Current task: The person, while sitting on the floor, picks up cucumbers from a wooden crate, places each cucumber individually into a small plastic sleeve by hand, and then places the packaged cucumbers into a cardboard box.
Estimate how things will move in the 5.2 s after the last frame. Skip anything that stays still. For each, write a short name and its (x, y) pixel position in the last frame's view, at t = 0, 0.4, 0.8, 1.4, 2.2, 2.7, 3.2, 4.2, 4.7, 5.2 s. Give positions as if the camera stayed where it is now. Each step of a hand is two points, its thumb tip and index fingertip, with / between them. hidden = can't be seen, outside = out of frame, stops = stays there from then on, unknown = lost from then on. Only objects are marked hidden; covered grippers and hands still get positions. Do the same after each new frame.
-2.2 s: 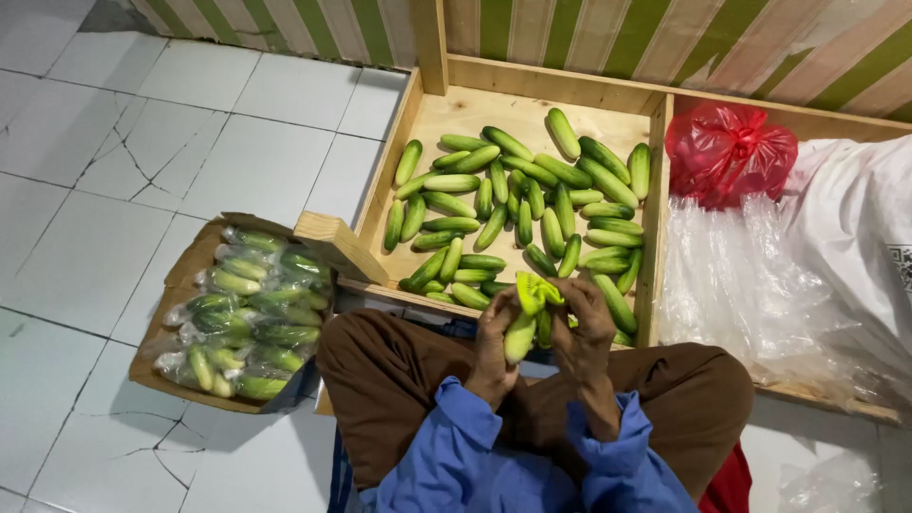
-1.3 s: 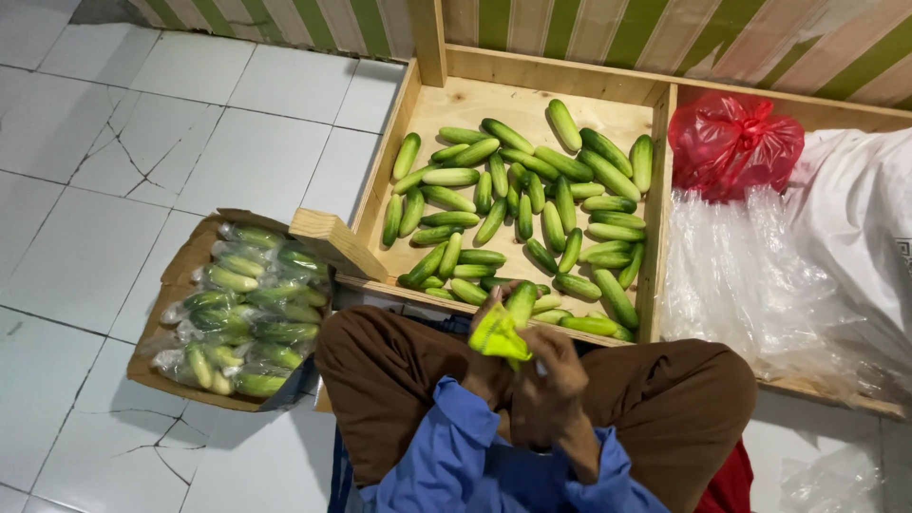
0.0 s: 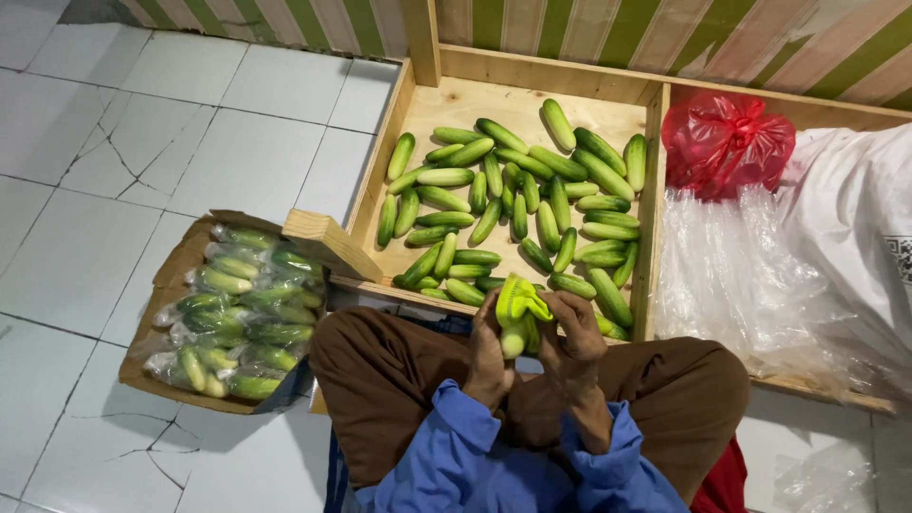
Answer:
pale green cucumber: (514, 329) (515, 311) (523, 324) (500, 306) (653, 269) (647, 276) (651, 279) (568, 284) (578, 278) (579, 293)
yellow-green cloth: (523, 302) (519, 321) (538, 295) (523, 361) (519, 344) stops
clear plastic sleeve: hidden hidden hidden hidden hidden hidden (759, 213) (556, 284) (504, 277) (535, 266)
left hand: (498, 295)/(514, 288) (504, 295)/(517, 296) (517, 294)/(531, 287) (485, 279)/(500, 286) (656, 247)/(658, 256) (647, 253)/(646, 259) (652, 257)/(660, 250) (548, 250)/(561, 242) (499, 259)/(498, 253) (511, 259)/(518, 263)
right hand: (541, 309)/(540, 297) (531, 322)/(532, 311) (543, 318)/(543, 303) (530, 356)/(524, 338) (665, 282)/(660, 276) (707, 266)/(720, 227) (755, 244)/(751, 239) (563, 276)/(562, 268) (578, 264)/(578, 252) (552, 273)/(562, 262)

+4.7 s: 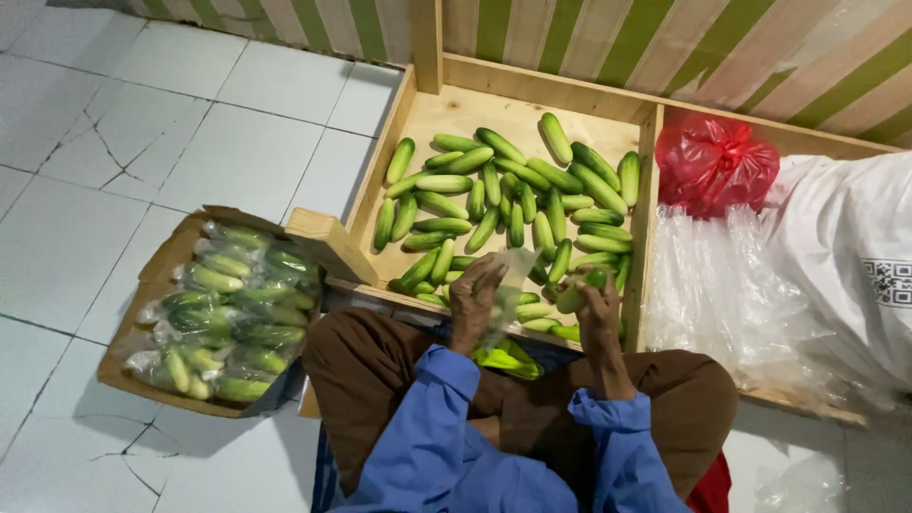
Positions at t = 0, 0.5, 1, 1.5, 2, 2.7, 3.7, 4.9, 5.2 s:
pale green cucumber: (579, 292) (581, 306) (582, 312) (586, 309) (595, 302) (592, 307) (566, 293) (544, 287) (544, 286)
clear plastic sleeve: (507, 288) (539, 279) (543, 287) (542, 292) (549, 286) (543, 280) (562, 292) (545, 282) (549, 282)
left hand: (504, 270)/(502, 264) (516, 271)/(523, 275) (518, 280)/(530, 284) (518, 291)/(532, 283) (548, 305)/(551, 288) (519, 286)/(525, 277) (561, 267)/(563, 269) (544, 285)/(547, 246) (537, 265)/(546, 259)
right hand: (579, 278)/(578, 267) (556, 286)/(564, 276) (563, 288)/(564, 279) (560, 289)/(569, 285) (558, 289)/(578, 283) (565, 296)/(575, 294) (552, 304)/(566, 273) (582, 285)/(582, 281) (584, 281)/(599, 253)

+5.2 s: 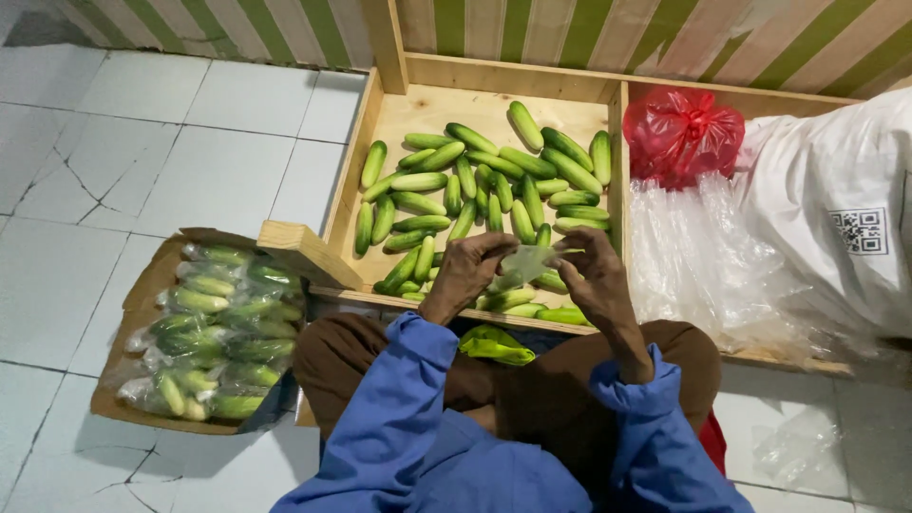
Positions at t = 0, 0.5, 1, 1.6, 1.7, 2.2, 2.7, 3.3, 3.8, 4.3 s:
pale green cucumber: (519, 271) (508, 275) (508, 276) (512, 288) (515, 287) (520, 287) (517, 299) (506, 314) (520, 272) (496, 290)
clear plastic sleeve: (523, 266) (511, 271) (510, 270) (515, 282) (519, 281) (526, 280) (519, 294) (507, 308) (519, 278) (499, 296)
left hand: (510, 251)/(518, 244) (502, 250)/(502, 250) (521, 248)/(515, 244) (531, 272)/(520, 251) (532, 266)/(524, 259) (539, 270)/(533, 257) (531, 273)/(523, 261) (530, 279)/(522, 253) (489, 273)/(530, 298) (512, 302)/(512, 306)
right hand: (556, 262)/(568, 233) (538, 258)/(542, 252) (527, 267)/(522, 258) (531, 276)/(541, 264) (535, 267)/(543, 259) (540, 273)/(542, 263) (529, 281)/(537, 278) (524, 288)/(529, 273) (541, 335)/(549, 318) (515, 336)/(515, 331)

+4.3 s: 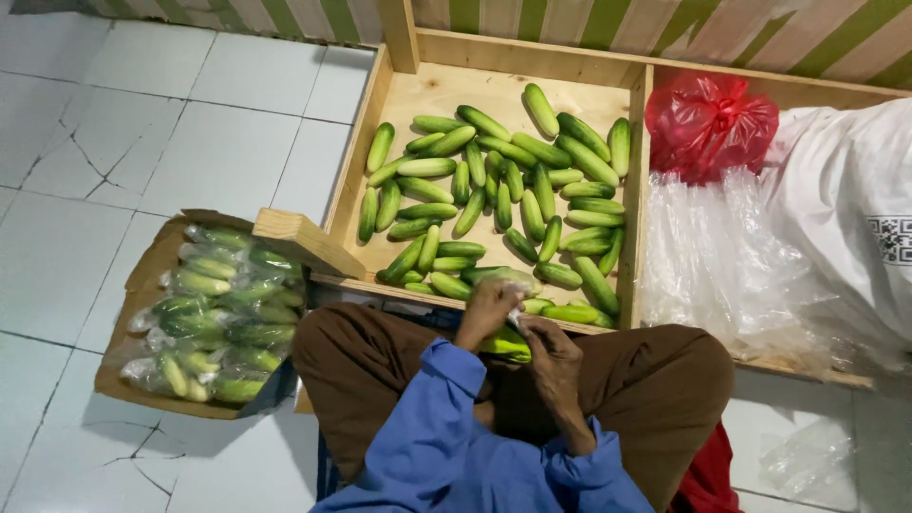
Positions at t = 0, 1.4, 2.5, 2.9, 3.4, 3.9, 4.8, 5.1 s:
clear plastic sleeve: (509, 288) (506, 281) (507, 284) (506, 283) (503, 284) (500, 281) (493, 279) (492, 277)
left hand: (522, 295)/(521, 299) (503, 280)/(502, 276) (504, 282)/(503, 275) (506, 284)/(508, 279) (503, 267)/(500, 257) (503, 280)/(504, 259) (489, 266)/(488, 261) (490, 265)/(489, 251)
right hand: (524, 330)/(524, 324) (510, 290)/(514, 277) (518, 276)/(523, 272) (513, 280)/(511, 271) (502, 278)/(506, 268) (504, 269)/(508, 270) (497, 257)/(496, 250) (493, 254)/(489, 250)

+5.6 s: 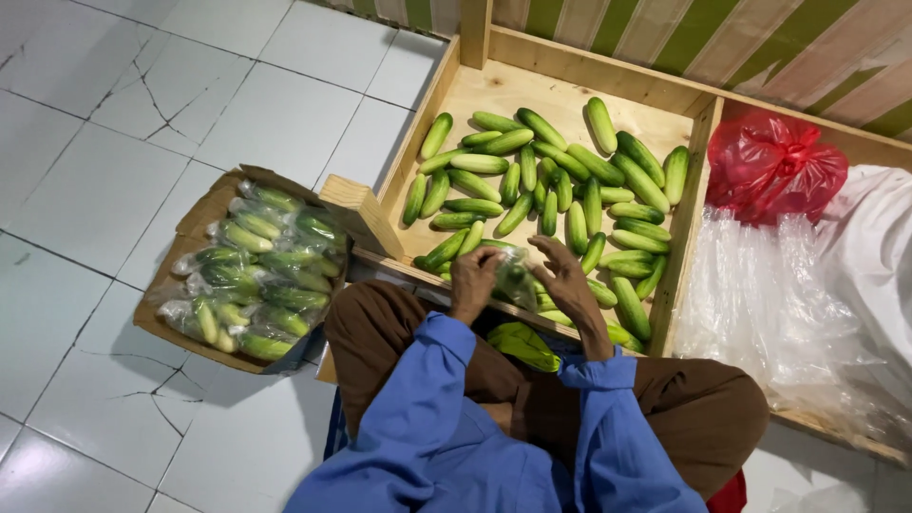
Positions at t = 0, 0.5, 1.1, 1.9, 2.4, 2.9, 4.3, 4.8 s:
pale green cucumber: (516, 279) (480, 270) (437, 273) (349, 285) (273, 216) (271, 206) (256, 200) (255, 197)
clear plastic sleeve: (514, 276) (479, 268) (438, 273) (347, 279) (270, 210) (270, 203) (256, 199) (255, 196)
left hand: (502, 255)/(504, 252) (462, 249)/(461, 254) (406, 252)/(408, 258) (300, 262)/(305, 274) (222, 202)/(231, 212) (224, 192)/(222, 194) (209, 207)/(207, 199) (340, 259)/(342, 251)
right hand: (527, 266)/(526, 239) (504, 274)/(503, 260) (444, 293)/(455, 253) (352, 289)/(366, 274) (277, 231)/(289, 220) (285, 219)/(291, 207) (294, 261)/(285, 239) (362, 299)/(354, 270)

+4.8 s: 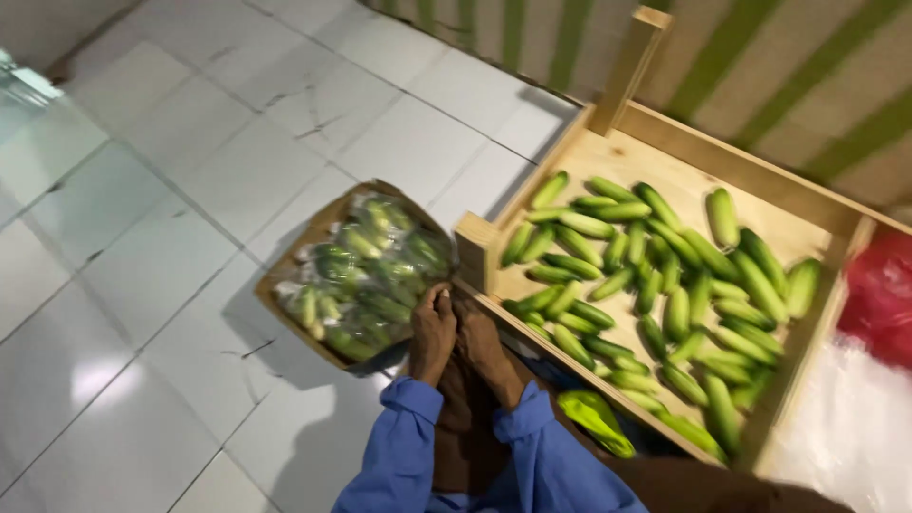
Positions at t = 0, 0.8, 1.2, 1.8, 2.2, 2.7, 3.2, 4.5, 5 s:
yellow-green cloth: (594, 420) (594, 420) (594, 420) (594, 420) (594, 420) (594, 420) (575, 403) (639, 374) (634, 382)
green cucumber with pale end: (677, 313) (677, 313) (677, 313) (677, 313) (670, 318) (628, 352) (575, 348) (606, 418) (620, 418)
left hand: (443, 291)/(446, 284) (599, 356)/(606, 347) (637, 364)/(647, 351) (637, 371)/(639, 360) (642, 353)/(639, 352) (627, 348)/(621, 342) (576, 336)/(571, 329) (612, 376)/(623, 365) (621, 372)/(638, 365)
right hand: (449, 332)/(449, 303) (570, 474)/(599, 453) (657, 355)/(666, 348) (655, 328)/(655, 315) (657, 351)/(663, 329) (626, 389)/(612, 372) (567, 427)/(592, 407) (669, 408)/(682, 390) (661, 419)/(671, 405)

